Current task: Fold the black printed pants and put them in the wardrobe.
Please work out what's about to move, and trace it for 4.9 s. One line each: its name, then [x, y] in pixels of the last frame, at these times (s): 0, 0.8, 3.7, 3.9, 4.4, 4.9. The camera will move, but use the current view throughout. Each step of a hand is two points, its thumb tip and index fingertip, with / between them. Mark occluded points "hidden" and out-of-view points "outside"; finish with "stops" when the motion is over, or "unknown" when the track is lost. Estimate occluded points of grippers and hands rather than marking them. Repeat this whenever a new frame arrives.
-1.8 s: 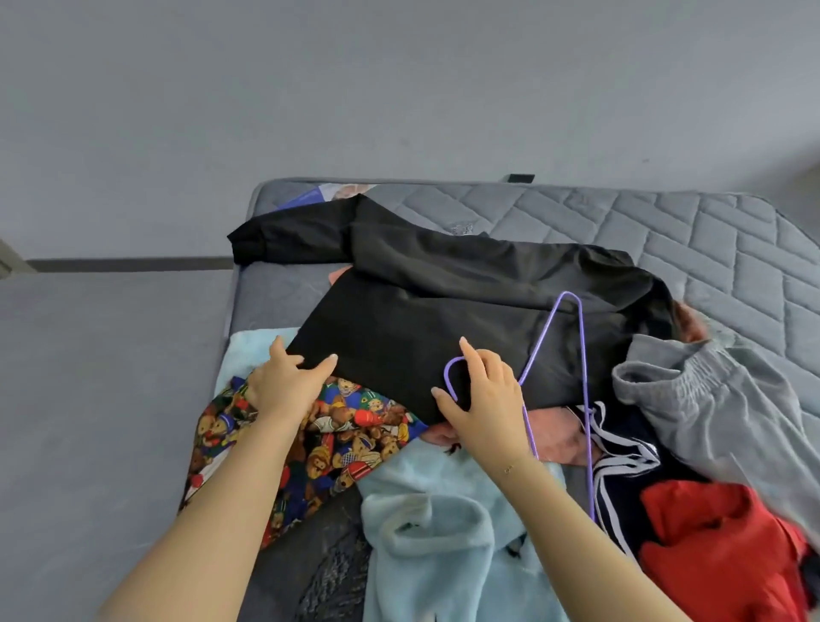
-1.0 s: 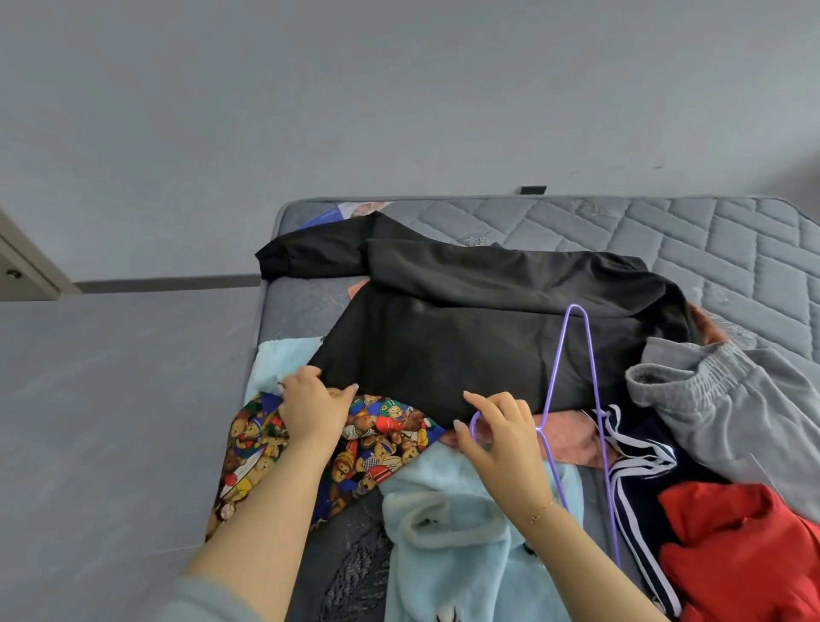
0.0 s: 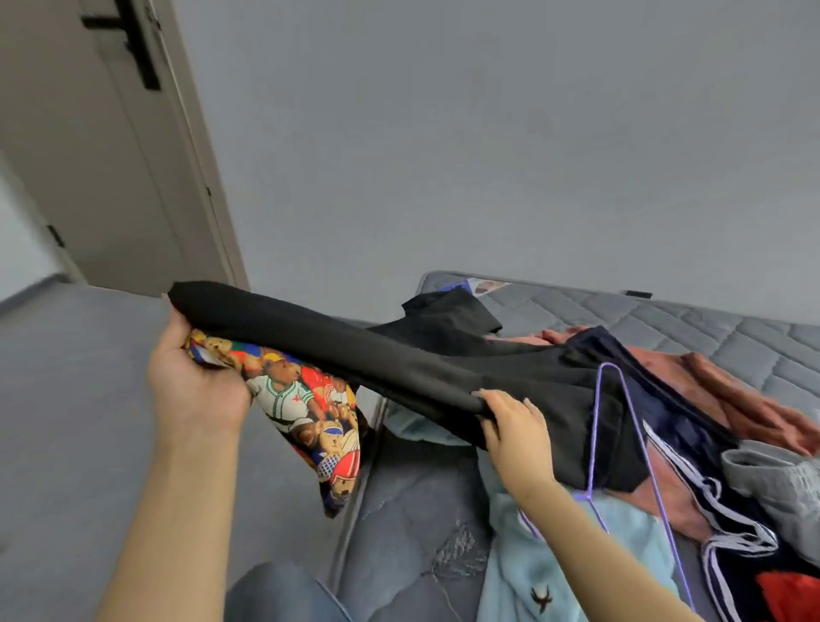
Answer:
black garment with teddy bear print: [397, 365] outside [110, 504] [126, 395] [272, 544] outside
left hand: [193, 301]/[227, 278] [241, 599]/[218, 569] outside outside [54, 578]/[94, 562] outside
right hand: [479, 417]/[476, 385] [371, 571]/[358, 556] [297, 403]/[287, 391] [350, 293]/[356, 284] [530, 440]/[521, 443] [520, 517]/[535, 510]

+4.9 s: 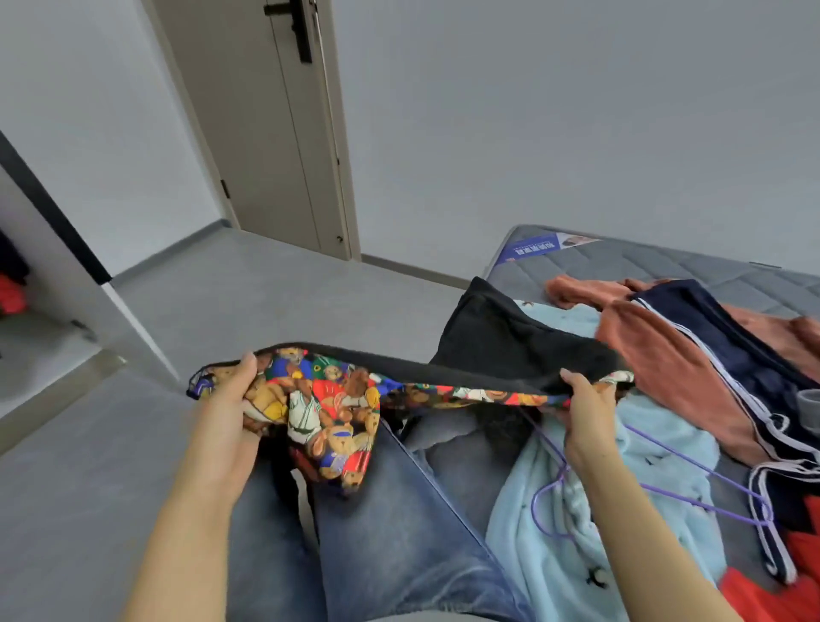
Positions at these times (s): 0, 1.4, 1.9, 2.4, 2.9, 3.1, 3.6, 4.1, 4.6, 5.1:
black garment with teddy bear print: [384, 391] [380, 390] [381, 388] [423, 341] [585, 350] [584, 377] [585, 376] [572, 371] [540, 351] [547, 365]
left hand: [258, 353]/[294, 359] [308, 414]/[287, 407] [284, 401]/[244, 411] [365, 376]/[381, 336] [541, 405]/[576, 370] [532, 457]/[573, 420] [477, 422]/[467, 412] [493, 403]/[499, 411] [460, 288]/[467, 303] [410, 434]/[404, 429]
right hand: [559, 374]/[573, 368] [516, 401]/[506, 393] [491, 345]/[485, 359] [539, 286]/[524, 280] [801, 391]/[773, 379] [792, 462]/[764, 449] [667, 458]/[698, 453] [540, 465]/[560, 449] [572, 267]/[570, 283] [468, 473]/[463, 404]

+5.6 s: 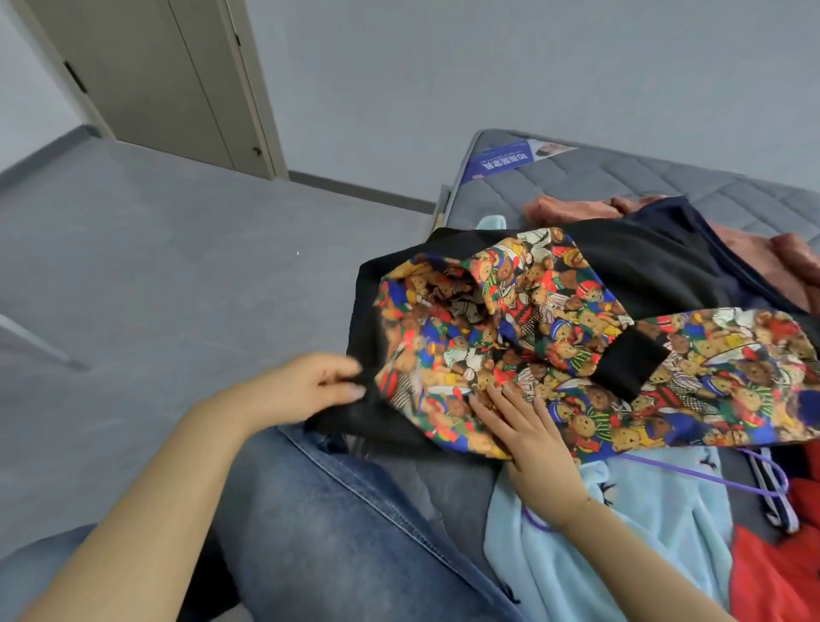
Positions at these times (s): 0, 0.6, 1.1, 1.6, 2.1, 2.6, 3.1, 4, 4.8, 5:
black garment with teddy bear print: [551, 333] [547, 342] [573, 340] [575, 347] [565, 346] [570, 344] [568, 325] [549, 321] [575, 331] [569, 334]
left hand: [369, 393]/[356, 400] [362, 473]/[351, 422] [420, 353]/[401, 266] [484, 409]/[480, 359] [431, 397]/[414, 412] [433, 385]/[424, 392] [403, 335]/[390, 326] [368, 404]/[367, 364] [355, 414]/[350, 409] [346, 463]/[336, 447]
right hand: [507, 446]/[473, 390] [487, 408]/[483, 388] [625, 320]/[628, 314] [747, 361]/[781, 369] [564, 335]/[552, 291] [605, 371]/[618, 350] [599, 319]/[604, 266] [467, 402]/[453, 375] [493, 402]/[478, 415] [498, 406]/[480, 419]

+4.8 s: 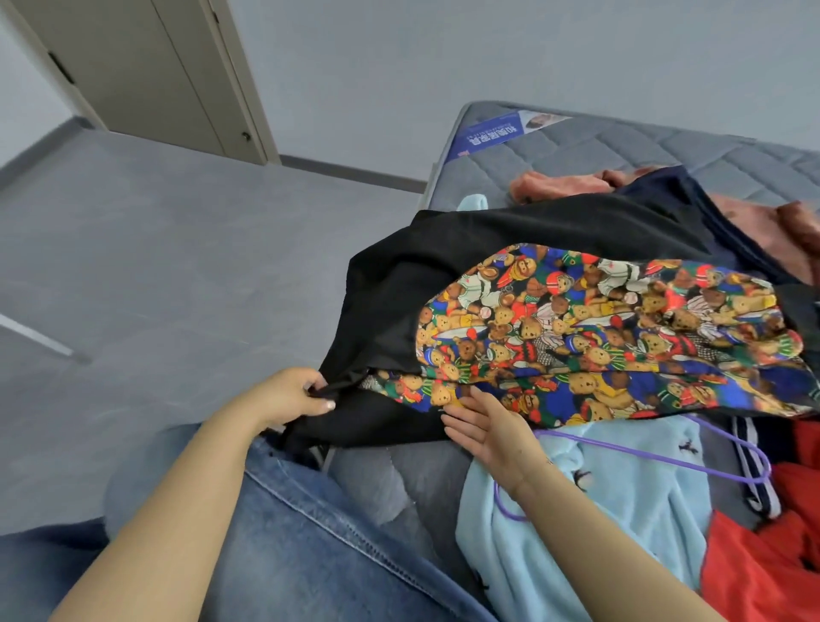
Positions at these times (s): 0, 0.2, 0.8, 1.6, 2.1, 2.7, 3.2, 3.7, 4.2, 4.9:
black garment with teddy bear print: [551, 314] [546, 317] [553, 316] [549, 335] [556, 341] [553, 357] [572, 369] [550, 343] [566, 327] [567, 371]
left hand: [330, 403]/[324, 399] [323, 452]/[314, 436] [408, 389]/[438, 344] [386, 383]/[374, 385] [380, 385]/[367, 372] [419, 461]/[468, 435] [504, 350]/[513, 344] [470, 226]/[466, 216] [483, 232]/[472, 224] [557, 394]/[571, 376]
right hand: [466, 389]/[452, 402] [472, 393]/[455, 406] [666, 342]/[658, 346] [802, 359]/[767, 369] outside/[803, 411] [766, 428]/[779, 433] [687, 328]/[676, 317] [639, 219]/[626, 205] [678, 172]/[665, 169] [784, 370]/[742, 362]

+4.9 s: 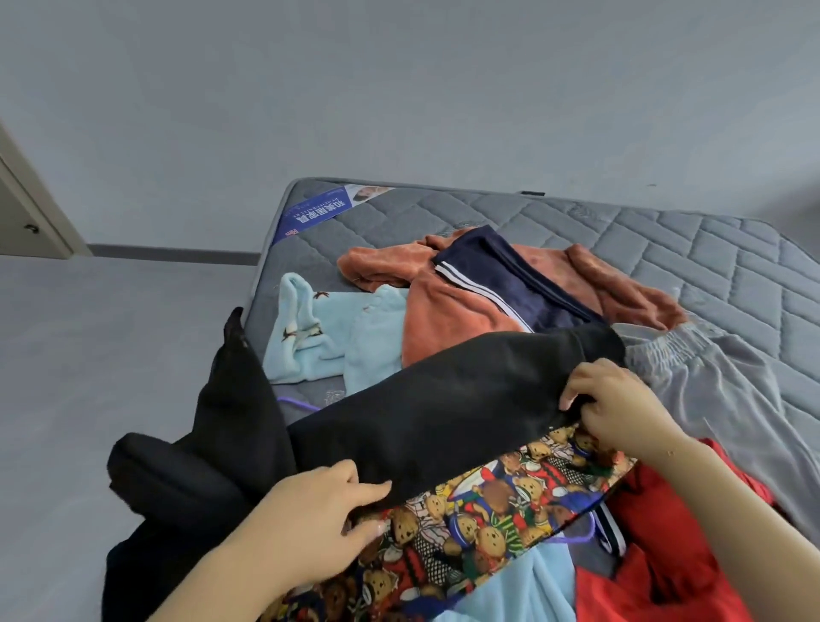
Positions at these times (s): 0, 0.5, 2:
black garment with teddy bear print: [410, 468] [417, 465] [301, 503]
left hand: [393, 514]/[410, 480] [367, 402]/[357, 399] [105, 424]/[149, 442]
right hand: [592, 411]/[561, 410] [527, 319]/[559, 326] [201, 369]/[238, 370]

